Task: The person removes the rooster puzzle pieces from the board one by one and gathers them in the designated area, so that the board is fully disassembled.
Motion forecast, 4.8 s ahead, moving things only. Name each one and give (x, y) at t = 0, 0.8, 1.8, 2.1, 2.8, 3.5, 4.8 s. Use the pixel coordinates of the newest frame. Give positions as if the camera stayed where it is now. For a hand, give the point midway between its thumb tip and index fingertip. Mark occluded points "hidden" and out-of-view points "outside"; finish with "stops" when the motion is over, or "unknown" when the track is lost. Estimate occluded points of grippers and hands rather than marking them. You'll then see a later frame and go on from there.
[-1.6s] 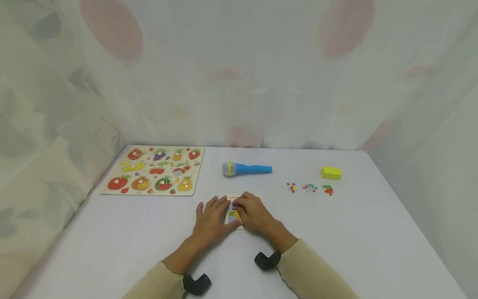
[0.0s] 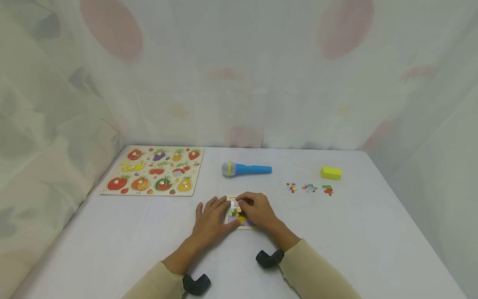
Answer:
lavender, purple and yellow jigsaw piece: (235, 208) (266, 199) (294, 207) stops
right hand: (232, 202) (263, 191) (293, 201) (293, 203) (293, 194) (250, 189) (234, 210)

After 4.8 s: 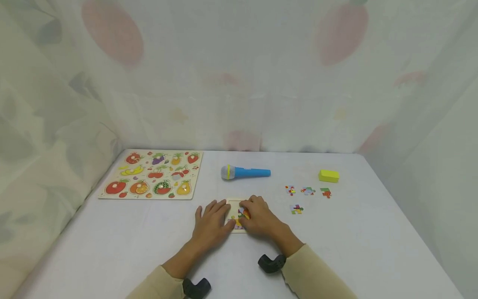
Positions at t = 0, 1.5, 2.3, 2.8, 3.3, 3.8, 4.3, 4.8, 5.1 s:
green, yellow and blue jigsaw piece: (243, 213) (245, 210) (244, 212) (251, 206) (282, 202) (313, 201) (313, 207) stops
right hand: (234, 213) (239, 211) (238, 206) (246, 201) (278, 196) (307, 195) (309, 203) (311, 198) (308, 189)

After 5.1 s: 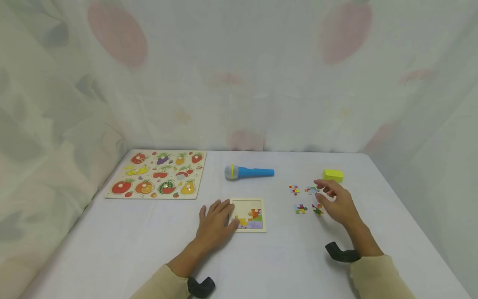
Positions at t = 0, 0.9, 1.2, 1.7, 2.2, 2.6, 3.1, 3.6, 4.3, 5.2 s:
right hand: (312, 189) (270, 184) (253, 193) (247, 206) (245, 209) (244, 213) (244, 217) (244, 218) (242, 216) (246, 212)

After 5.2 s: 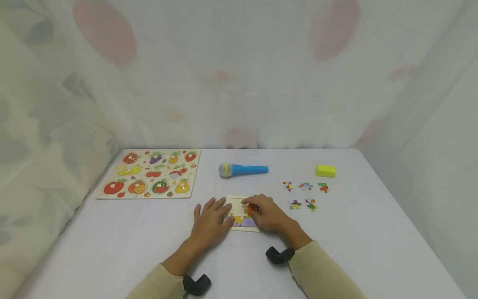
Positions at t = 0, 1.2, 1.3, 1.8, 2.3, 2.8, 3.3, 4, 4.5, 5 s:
orange and green jigsaw piece: (250, 210) (248, 211) (248, 211) (248, 212) (251, 212) (251, 212) (252, 211) (254, 200) (275, 189) (307, 186)
right hand: (241, 209) (241, 210) (241, 211) (242, 215) (242, 217) (244, 218) (244, 214) (249, 198) (272, 186) (306, 185)

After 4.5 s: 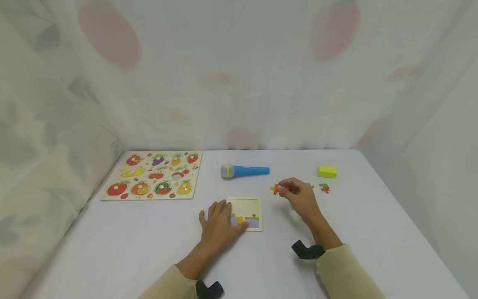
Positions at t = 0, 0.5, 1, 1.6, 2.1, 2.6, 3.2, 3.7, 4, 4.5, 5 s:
orange and green jigsaw piece: (276, 189) (308, 186) (327, 192) (331, 200) (329, 203) stops
right hand: (273, 186) (306, 185) (326, 189) (329, 197) (327, 200) (325, 180) (266, 184) (238, 195) (233, 205) (231, 213) (230, 214)

